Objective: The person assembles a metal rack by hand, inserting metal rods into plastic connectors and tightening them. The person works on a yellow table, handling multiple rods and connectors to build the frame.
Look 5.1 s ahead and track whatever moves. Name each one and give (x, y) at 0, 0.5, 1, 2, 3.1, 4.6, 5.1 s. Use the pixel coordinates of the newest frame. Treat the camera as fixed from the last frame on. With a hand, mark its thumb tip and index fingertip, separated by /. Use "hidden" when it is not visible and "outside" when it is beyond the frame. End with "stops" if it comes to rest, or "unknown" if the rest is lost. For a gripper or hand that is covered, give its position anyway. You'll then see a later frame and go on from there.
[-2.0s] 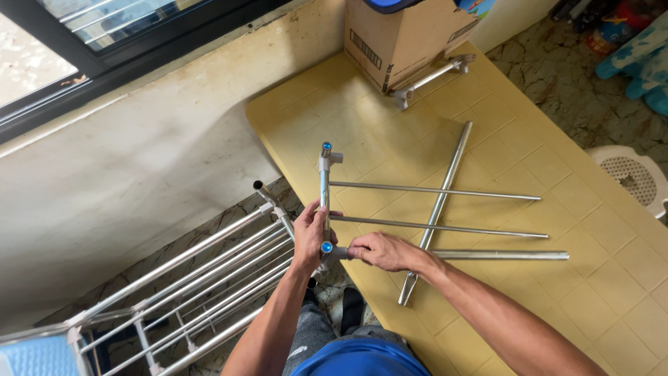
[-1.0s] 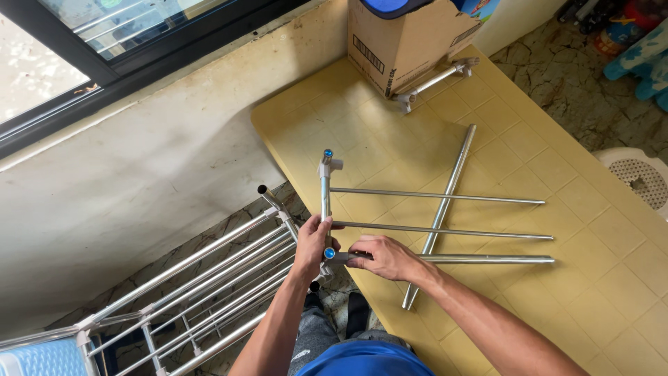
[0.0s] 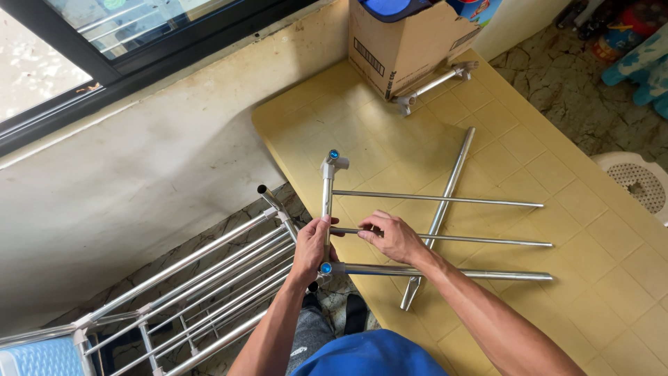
metal crossbar with blue-capped connectors: (327, 209) (326, 208) (325, 208) (333, 218) (338, 224) (329, 191) (324, 207)
thick metal tube: (449, 274) (447, 272) (445, 271) (455, 276) (458, 297) (418, 262) (433, 272)
thin metal rod: (441, 237) (441, 236) (441, 237) (449, 242) (455, 256) (414, 225) (437, 235)
thin metal rod: (438, 198) (438, 196) (436, 196) (447, 215) (456, 234) (419, 202) (438, 212)
metal crossbar with gray connectors: (434, 84) (434, 84) (434, 84) (434, 84) (434, 84) (433, 92) (425, 138)
left hand: (326, 217)/(337, 222) (326, 215)/(335, 212) (326, 215)/(334, 213) (334, 213)/(337, 212) (342, 209)/(348, 219) (333, 179)/(336, 188) (331, 196)/(332, 200)
right hand: (359, 234)/(361, 226) (365, 233)/(366, 233) (375, 202)/(378, 198) (398, 215)/(404, 208) (392, 223)/(395, 218) (402, 131)/(407, 120) (416, 190)/(417, 185)

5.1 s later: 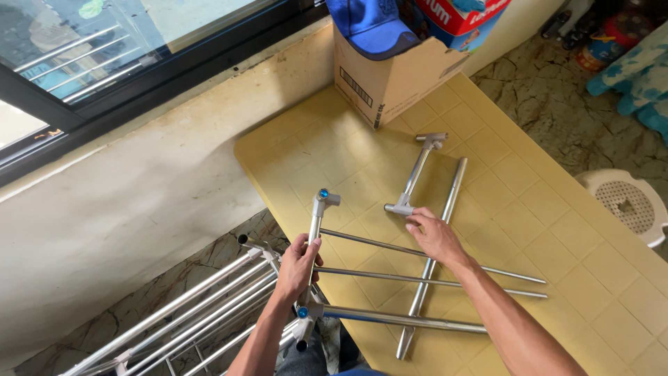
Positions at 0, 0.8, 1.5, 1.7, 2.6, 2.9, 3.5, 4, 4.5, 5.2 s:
metal crossbar with blue-capped connectors: (311, 251) (317, 256) (315, 253) (314, 253) (316, 254) (316, 254) (320, 255) (333, 258) (335, 268) (332, 268)
thick metal tube: (428, 323) (440, 331) (444, 314) (443, 314) (445, 318) (448, 317) (447, 314) (457, 335) stops
thin metal rod: (431, 282) (436, 283) (435, 275) (435, 275) (442, 284) (438, 281) (441, 277) (454, 284) (453, 287) (454, 295)
thin metal rod: (432, 256) (438, 261) (436, 250) (435, 250) (442, 254) (436, 252) (438, 250) (452, 261) (451, 266) (449, 270)
thick metal tube: (432, 259) (432, 259) (431, 249) (428, 253) (484, 309) (505, 321) (513, 361) (479, 327) (453, 307) (456, 299)
metal crossbar with gray connectors: (416, 174) (419, 197) stops
left hand: (318, 240)/(320, 242) (320, 253)/(323, 254) (319, 252)/(321, 247) (318, 252)/(320, 247) (320, 252)/(322, 247) (319, 252)/(321, 246) (324, 253)/(324, 247) (336, 257)/(338, 257) (339, 264)/(340, 267) (337, 260)/(340, 273)
right hand: (408, 227)/(409, 220) (446, 281)/(450, 286) (414, 342)/(407, 318) (411, 339)/(404, 324) (402, 351)/(403, 339) (413, 345)/(415, 328) (406, 334)/(424, 333) (387, 283)/(395, 258) (361, 255)/(371, 243) (362, 260)/(373, 252)

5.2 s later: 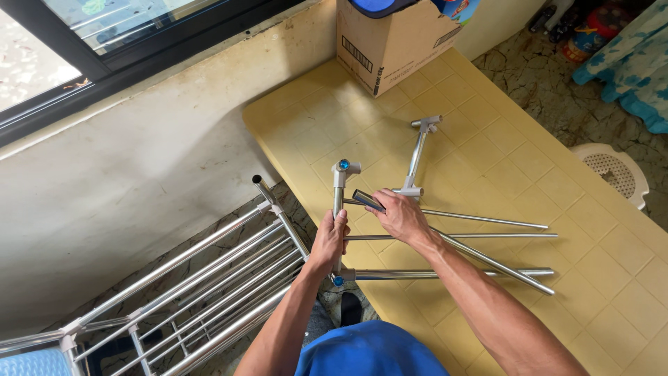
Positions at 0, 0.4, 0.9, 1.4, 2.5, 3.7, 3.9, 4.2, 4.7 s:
metal crossbar with blue-capped connectors: (338, 218) (341, 221) (342, 230) (341, 235) (341, 251) stops
thick metal tube: (453, 274) (457, 277) (462, 272) (460, 291) (464, 290) (461, 298) (462, 299) (462, 298) (460, 305)
thin metal rod: (451, 236) (453, 241) (456, 243) (456, 245) (455, 250) (451, 252) stops
thin metal rod: (446, 214) (452, 221) (455, 224) (455, 219) (452, 225) (449, 226) (449, 226) (449, 225) (452, 234)
thick metal tube: (453, 242) (458, 247) (461, 240) (457, 235) (455, 241) (470, 209) (471, 204) (474, 199) (486, 202)
left hand: (343, 210)/(345, 224) (346, 211)/(350, 225) (349, 210)/(352, 217) (348, 212)/(351, 222) (344, 203)/(331, 186) (343, 205)/(332, 188) stops
right hand: (366, 209)/(376, 203) (370, 212)/(379, 206) (374, 217)/(378, 211) (387, 219)/(378, 213) (368, 238)/(368, 224) (374, 205)/(375, 194) (376, 203)/(374, 195) (374, 202)/(374, 194) (374, 200)/(379, 204)

